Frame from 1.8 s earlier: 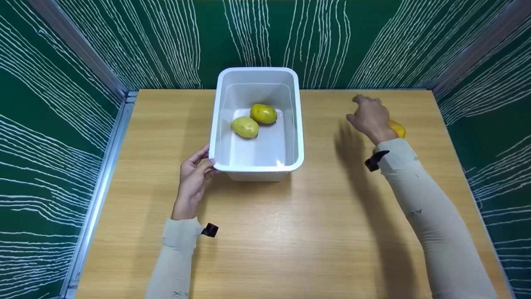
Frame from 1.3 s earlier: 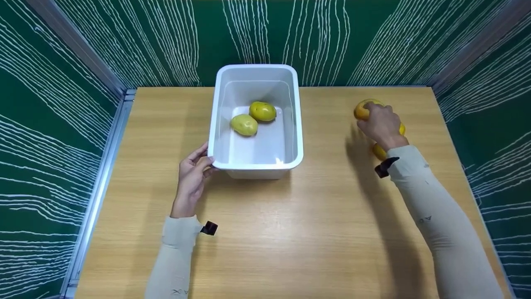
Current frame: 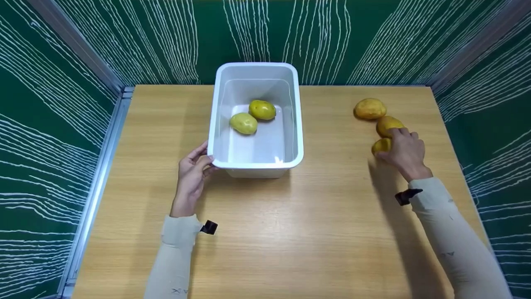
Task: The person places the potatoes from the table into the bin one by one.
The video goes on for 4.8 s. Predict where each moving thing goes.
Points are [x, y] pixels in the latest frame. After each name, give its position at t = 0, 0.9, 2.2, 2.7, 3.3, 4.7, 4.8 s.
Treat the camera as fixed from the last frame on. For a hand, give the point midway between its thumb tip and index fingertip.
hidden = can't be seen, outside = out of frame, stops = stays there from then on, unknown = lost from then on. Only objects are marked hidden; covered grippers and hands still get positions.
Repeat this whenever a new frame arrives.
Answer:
small orange-yellow potato: [383, 148] [386, 148] [381, 137] [372, 130] [363, 126] [340, 105] [339, 102]
right hand: [393, 142] [400, 148] [390, 138] [382, 131] [375, 127] [353, 105] [352, 104]

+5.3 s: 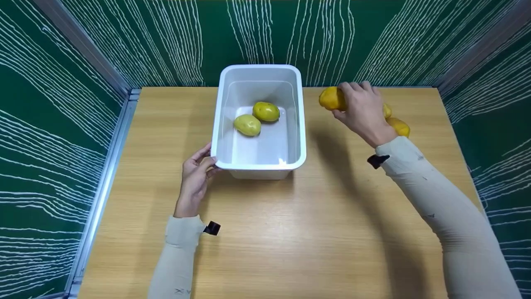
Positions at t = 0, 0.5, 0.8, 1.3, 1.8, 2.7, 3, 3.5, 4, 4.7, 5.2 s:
small orange-yellow potato: [334, 98] [329, 93] [324, 90] [314, 86] [299, 84] [282, 94] [278, 98] [272, 104] [268, 110] [266, 117] [265, 122]
right hand: [347, 98] [341, 92] [336, 89] [326, 85] [311, 84] [291, 95] [289, 99] [282, 105] [278, 111] [278, 119] [280, 122]

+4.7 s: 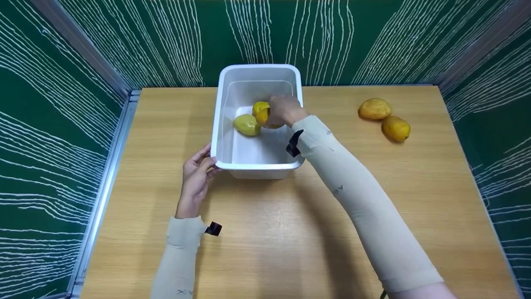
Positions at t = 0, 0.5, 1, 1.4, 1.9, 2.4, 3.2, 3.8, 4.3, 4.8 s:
small orange-yellow potato: [265, 117] [265, 122] [265, 122] [268, 155] stops
right hand: [278, 119] [280, 122] [283, 117] [280, 115] [278, 108] [305, 92] [356, 96] [376, 106] [383, 112] [388, 109]

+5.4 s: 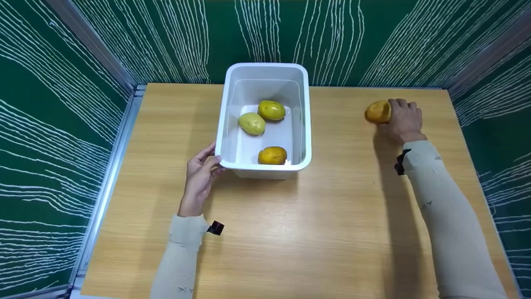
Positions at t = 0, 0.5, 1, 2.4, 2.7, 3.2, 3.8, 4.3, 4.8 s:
large golden-brown potato: [381, 112] [381, 112] [381, 112] [368, 95] [358, 84] [337, 77] [309, 72] [285, 86] [276, 103]
right hand: [396, 112] [396, 111] [395, 115] [381, 94] [371, 83] [350, 75] [322, 71] [299, 86] [289, 103]

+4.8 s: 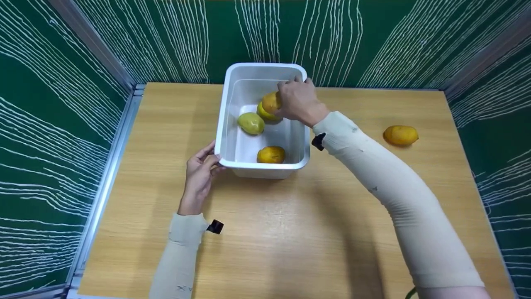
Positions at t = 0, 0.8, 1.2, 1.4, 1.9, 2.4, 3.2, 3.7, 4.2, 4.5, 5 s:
large golden-brown potato: [275, 103] [270, 109] [268, 113] [268, 115] [270, 124] [271, 126] [278, 135] stops
right hand: [288, 102] [284, 110] [285, 115] [284, 118] [286, 125] [284, 127] [289, 123] [287, 121] [287, 110] [290, 106] [297, 105]

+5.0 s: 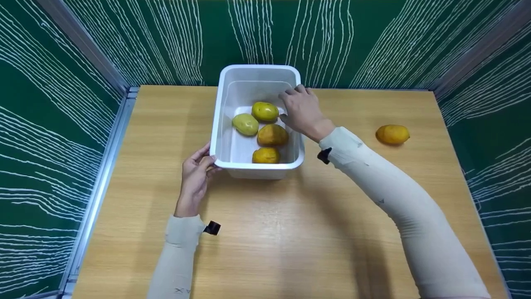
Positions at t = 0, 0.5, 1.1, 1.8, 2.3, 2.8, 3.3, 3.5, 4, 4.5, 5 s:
right hand: [291, 106] [302, 102] [326, 101] [367, 113] [385, 123] [395, 131] [405, 134] stops

